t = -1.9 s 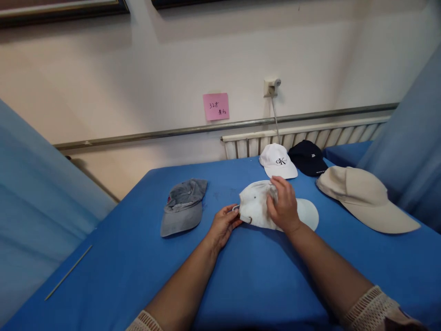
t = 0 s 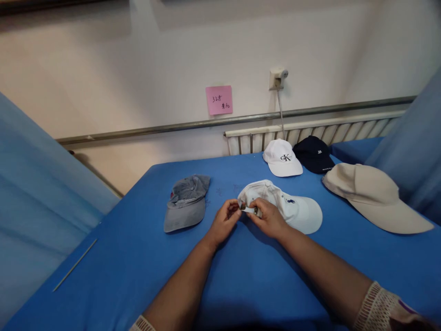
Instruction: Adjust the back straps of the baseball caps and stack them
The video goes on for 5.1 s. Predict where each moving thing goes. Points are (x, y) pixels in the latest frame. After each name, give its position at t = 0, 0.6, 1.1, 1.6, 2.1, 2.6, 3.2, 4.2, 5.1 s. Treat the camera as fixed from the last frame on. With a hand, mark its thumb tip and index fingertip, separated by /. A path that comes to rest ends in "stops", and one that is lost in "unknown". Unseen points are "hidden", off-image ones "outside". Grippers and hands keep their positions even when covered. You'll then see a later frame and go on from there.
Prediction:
light blue baseball cap: (278, 204) (279, 205) (279, 206) (277, 208) (272, 216) (258, 197) (240, 187) (186, 195) (186, 195)
white CK baseball cap: (282, 157) (282, 157) (282, 157) (282, 157) (282, 157) (282, 157) (282, 157) (282, 157) (267, 188)
left hand: (242, 211)/(242, 204) (241, 217)/(243, 207) (240, 217)/(246, 210) (225, 204)/(219, 193) (236, 207)/(233, 202) (217, 196)/(213, 194) (227, 201)/(225, 197) (171, 212)/(162, 206) (241, 199)/(232, 190)
right hand: (250, 214)/(250, 210) (249, 220)/(242, 217) (247, 225)/(241, 220) (246, 226)/(246, 212) (285, 194)/(292, 200) (282, 185)/(280, 190) (257, 202)/(259, 205) (284, 177)/(290, 173) (305, 182)/(308, 173)

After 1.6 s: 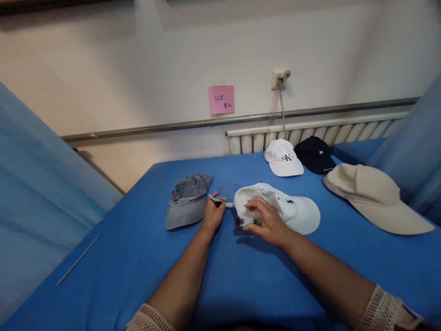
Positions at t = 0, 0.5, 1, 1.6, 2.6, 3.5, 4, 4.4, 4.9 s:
light blue baseball cap: (277, 207) (272, 216) (259, 196) (240, 186) (188, 193) stops
white CK baseball cap: (283, 157) (283, 157) (283, 157) (283, 157) (283, 157) (267, 188) (270, 192) stops
left hand: (225, 202)/(220, 192) (236, 206)/(234, 201) (218, 195)/(213, 192) (228, 200)/(226, 196) (173, 210)/(163, 204) (241, 198)/(233, 189) (243, 204)/(240, 195) (252, 215)/(253, 214) (245, 212)/(247, 202)
right hand: (246, 224)/(246, 211) (285, 194)/(292, 200) (283, 185)/(280, 189) (257, 201)/(259, 204) (285, 177)/(290, 173) (305, 182)/(308, 173) (263, 212)/(253, 198) (262, 213)/(250, 202) (254, 217)/(250, 206)

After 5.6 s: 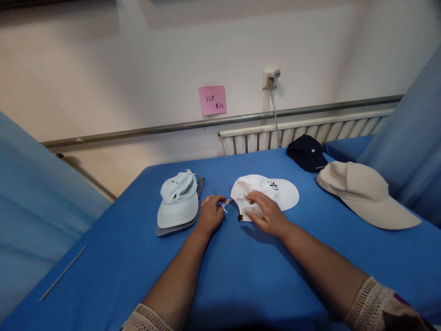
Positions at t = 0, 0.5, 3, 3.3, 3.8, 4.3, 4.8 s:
white CK baseball cap: (263, 193) (255, 190) (176, 193) stops
beige baseball cap: (363, 192) (363, 192) (355, 185) (296, 181) (252, 190) (260, 192) (261, 192)
left hand: (222, 207)/(227, 199) (229, 202)/(227, 193) (256, 223)/(258, 220) (247, 209)/(248, 202) (233, 205)/(226, 191) (241, 213)/(241, 203) (240, 218)/(240, 216)
right hand: (249, 212)/(247, 200) (283, 185)/(281, 188) (383, 209)/(399, 203) (333, 202)/(331, 194) (263, 193)/(258, 184) (243, 213)/(239, 203) (243, 218)/(235, 207)

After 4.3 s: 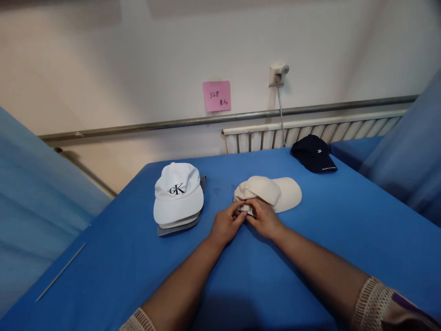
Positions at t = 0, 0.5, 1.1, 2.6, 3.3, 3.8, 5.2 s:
beige baseball cap: (267, 193) (267, 193) (267, 194) (266, 193) (258, 199) (278, 166) (175, 192)
left hand: (246, 214)/(246, 203) (244, 219)/(244, 217) (249, 219)/(244, 219) (240, 216)/(240, 215) (225, 205)/(221, 194) (234, 205)/(228, 197) unknown
right hand: (248, 214)/(243, 204) (247, 219)/(240, 208) (246, 219)/(237, 208) (243, 220)/(242, 213) (285, 185)/(286, 188) (280, 188)/(284, 184) (263, 200)/(265, 196)

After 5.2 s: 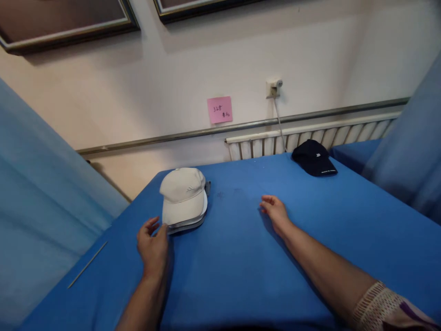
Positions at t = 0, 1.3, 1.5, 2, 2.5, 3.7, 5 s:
navy baseball cap: (314, 157) (257, 191) (261, 193) (264, 193) (265, 193) (264, 193) (255, 192)
right hand: (262, 202)/(265, 198) (294, 190)/(295, 185) (294, 188)/(296, 184) (253, 215)/(247, 207) (256, 217)/(249, 213) (255, 216)/(250, 205) (285, 189)/(282, 191)

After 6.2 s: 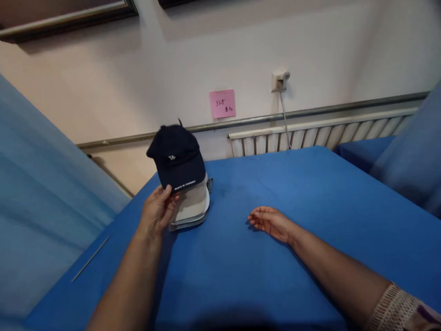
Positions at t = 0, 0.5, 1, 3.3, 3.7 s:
navy baseball cap: (176, 157) (180, 181) (181, 185) stops
left hand: (174, 186)/(172, 186) (169, 207)/(166, 201) (200, 218)/(199, 227) (224, 156)/(230, 177) (237, 175)/(238, 188)
right hand: (254, 215)/(253, 214) (254, 215)/(252, 215) (252, 214)/(253, 215) (287, 150)/(280, 171) (271, 164)/(268, 179)

